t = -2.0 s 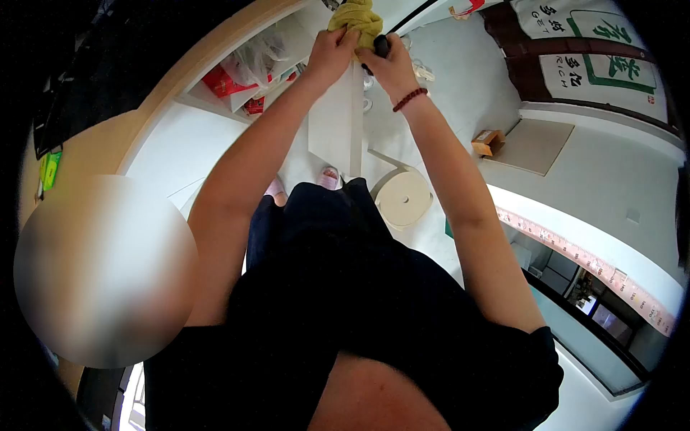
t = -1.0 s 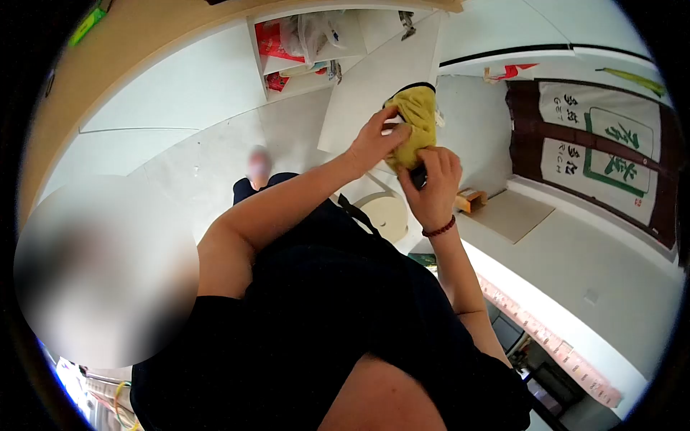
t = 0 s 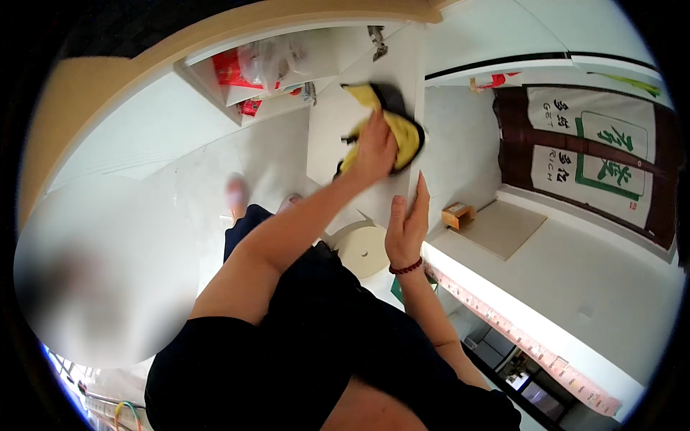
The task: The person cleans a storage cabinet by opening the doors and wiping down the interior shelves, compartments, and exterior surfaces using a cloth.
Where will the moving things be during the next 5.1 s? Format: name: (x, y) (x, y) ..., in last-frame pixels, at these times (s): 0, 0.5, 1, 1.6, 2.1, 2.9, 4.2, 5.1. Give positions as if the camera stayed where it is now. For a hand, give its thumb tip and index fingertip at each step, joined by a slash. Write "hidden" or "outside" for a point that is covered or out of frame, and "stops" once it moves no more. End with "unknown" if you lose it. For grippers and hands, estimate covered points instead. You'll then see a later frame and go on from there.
yellow and gray cloth: (388, 129) (409, 114) (323, 70) (315, 97) (279, 129) (251, 126) (253, 204) (245, 202)
white cabinet door: (361, 135) (368, 142) (389, 116) (397, 112) (399, 128) (371, 127) stops
small blue tube: hidden hidden hidden (326, 66) (326, 66) (326, 66) (272, 184) hidden
left hand: (388, 126)/(388, 110) (407, 118)/(405, 96) (331, 73)/(328, 59) (313, 107)/(322, 102) (276, 130)/(274, 125) (247, 129)/(241, 123) (243, 199)/(251, 199) (231, 192)/(245, 190)
right hand: (398, 197)/(421, 174) (409, 197)/(427, 175) (416, 199)/(431, 177) (424, 195)/(432, 179) (430, 196)/(438, 179) (454, 206)/(466, 194) (271, 180)/(275, 176) (287, 85)/(306, 75)

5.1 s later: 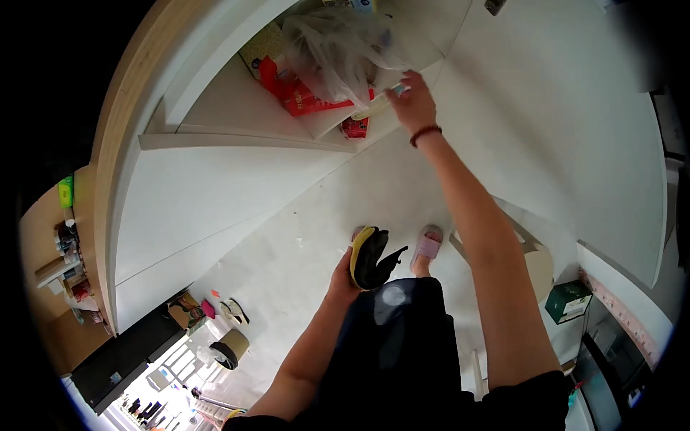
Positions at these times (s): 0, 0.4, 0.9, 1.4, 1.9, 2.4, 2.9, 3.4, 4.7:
yellow and gray cloth: (372, 258) (365, 258) (358, 262) (359, 260) (356, 228) (324, 125) (331, 96) (344, 103) (346, 127)
clear plastic bag: (340, 54) (348, 51) (340, 60) (350, 41) (322, 70) (280, 35) (307, 19) (355, 38) (359, 55)
red plastic bag: (296, 93) (296, 93) (296, 93) (296, 93) (296, 93) (296, 93) (355, 94) (366, 89) (318, 89)
left hand: (351, 248)/(370, 242) (340, 248)/(360, 242) (333, 253)/(353, 247) (333, 252)/(353, 245) (322, 202)/(351, 188) (291, 79)/(307, 73) (318, 52)/(299, 48) (331, 76)/(321, 61) (319, 95)/(320, 95)
right hand: (383, 91)/(404, 70) outside (347, 51)/(362, 30) outside outside (299, 9)/(289, 5) (320, 22)/(318, 13) (392, 56)/(404, 38) (374, 95)/(379, 70)

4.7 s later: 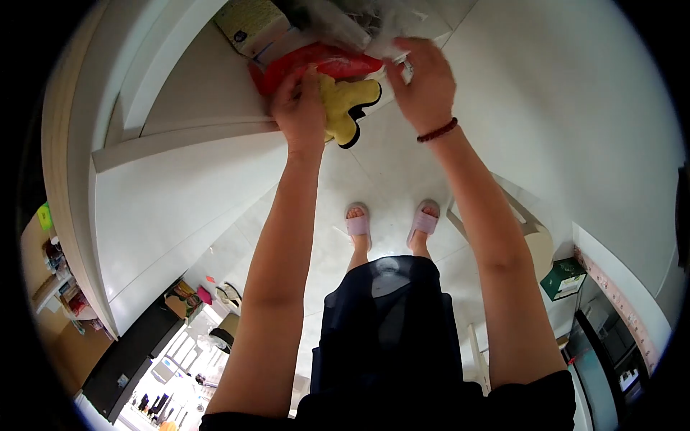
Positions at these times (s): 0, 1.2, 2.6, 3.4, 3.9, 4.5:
yellow and gray cloth: (345, 106) (359, 152) (357, 113) (319, 48) (321, 82) (412, 189)
red plastic bag: (310, 62) (347, 98) (279, 53) (260, 38) (260, 37) (269, 46)
left hand: (313, 70)/(313, 70) (353, 132)/(351, 120) (331, 78)/(334, 68) (311, 39)/(301, 32) (299, 39)/(296, 34) (312, 48)/(313, 30)
right hand: (378, 69)/(386, 41) (390, 110)/(393, 100) (350, 138)/(363, 95) (328, 63)/(324, 47) (334, 87)/(328, 68) (412, 201)/(411, 187)

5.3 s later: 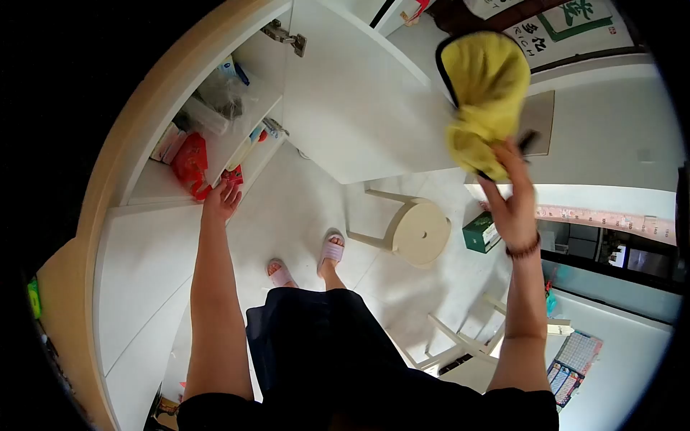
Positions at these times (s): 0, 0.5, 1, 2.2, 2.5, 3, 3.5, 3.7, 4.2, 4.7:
yellow and gray cloth: (485, 99) (354, 47) (325, 31) (338, 66) (339, 67) (422, 94) (360, 86) (296, 29) (383, 166) (376, 221)
white cabinet door: (372, 108) (372, 108) (372, 108) (372, 108) (372, 108) (372, 108) (378, 149) (352, 134) (342, 132) (335, 127)
red plastic bag: (191, 163) (191, 163) (189, 158) (182, 146) (189, 143) (177, 148) stops
left hand: (223, 181)/(226, 180) (219, 195)/(223, 192) (191, 163)/(197, 167) (181, 131)/(158, 98) (193, 125)/(168, 96) (287, 151)/(263, 113) (374, 146)/(343, 120) (400, 171)/(350, 131) (389, 218)/(366, 182) (364, 176)/(333, 141)
right hand: (479, 184)/(491, 149) (356, 40)/(370, 27) (324, 24)/(336, 10) (334, 21)/(345, 10) (331, 22)/(345, 10) (436, 108)/(447, 90) (362, 96)/(369, 80) (301, 20)/(320, 22) (384, 177)/(368, 166) (378, 256)/(375, 240)

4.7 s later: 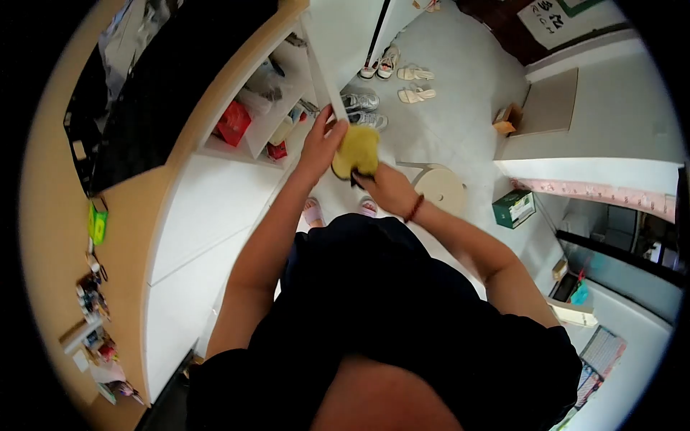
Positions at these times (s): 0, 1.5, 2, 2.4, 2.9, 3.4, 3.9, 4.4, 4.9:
yellow and gray cloth: (357, 153) (298, 138) (307, 95) (318, 143) (311, 111) (317, 187) (325, 187) (360, 185) (336, 233)
white cabinet door: (327, 97) (326, 95) (335, 107) (325, 104) (318, 110) (348, 111) (325, 106) (310, 102) (291, 163)
left hand: (340, 122)/(328, 106) (308, 120)/(304, 93) (310, 126)/(314, 102) (318, 134)/(329, 112) (314, 139)/(324, 112) (333, 122)/(338, 110) (346, 103)/(350, 87) (289, 152)/(302, 151) (304, 242)/(315, 214)
right hand: (357, 175)/(360, 168) (292, 146)/(296, 134) (302, 121)/(313, 104) (317, 142)/(315, 143) (316, 131)/(321, 122) (319, 176)/(312, 172) (331, 162)/(309, 163) (372, 170)/(341, 190) (326, 208)/(320, 216)

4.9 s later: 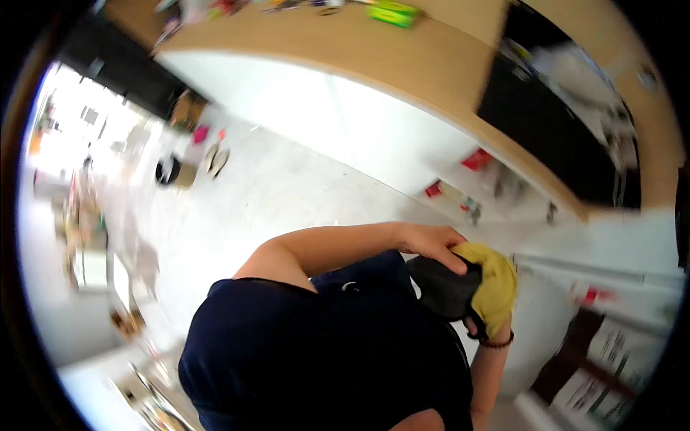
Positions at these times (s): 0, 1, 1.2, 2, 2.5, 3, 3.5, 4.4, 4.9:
yellow and gray cloth: (469, 286) (459, 259) (436, 270) (438, 218) (439, 215) (429, 218) (411, 225) (428, 220) (415, 239)
white cabinet door: (517, 242) (514, 259) (517, 247) (478, 228) (478, 228) (454, 234) (458, 228) (445, 234) (446, 239)
left hand: (466, 264)/(471, 261) (471, 259)/(479, 236) (431, 247)/(428, 227) (449, 224)/(440, 212) (457, 215)/(455, 203) (429, 219)/(430, 210) (425, 222)/(419, 215) (403, 233)/(411, 230) (411, 244)/(423, 235)
right hand: (496, 277)/(477, 269) (519, 179)/(510, 167) (512, 201)/(502, 191) (493, 210)/(488, 214) (488, 202)/(482, 201) (443, 231)/(443, 212) (411, 229)/(405, 217) (433, 218)/(438, 218) (430, 238)/(428, 234)

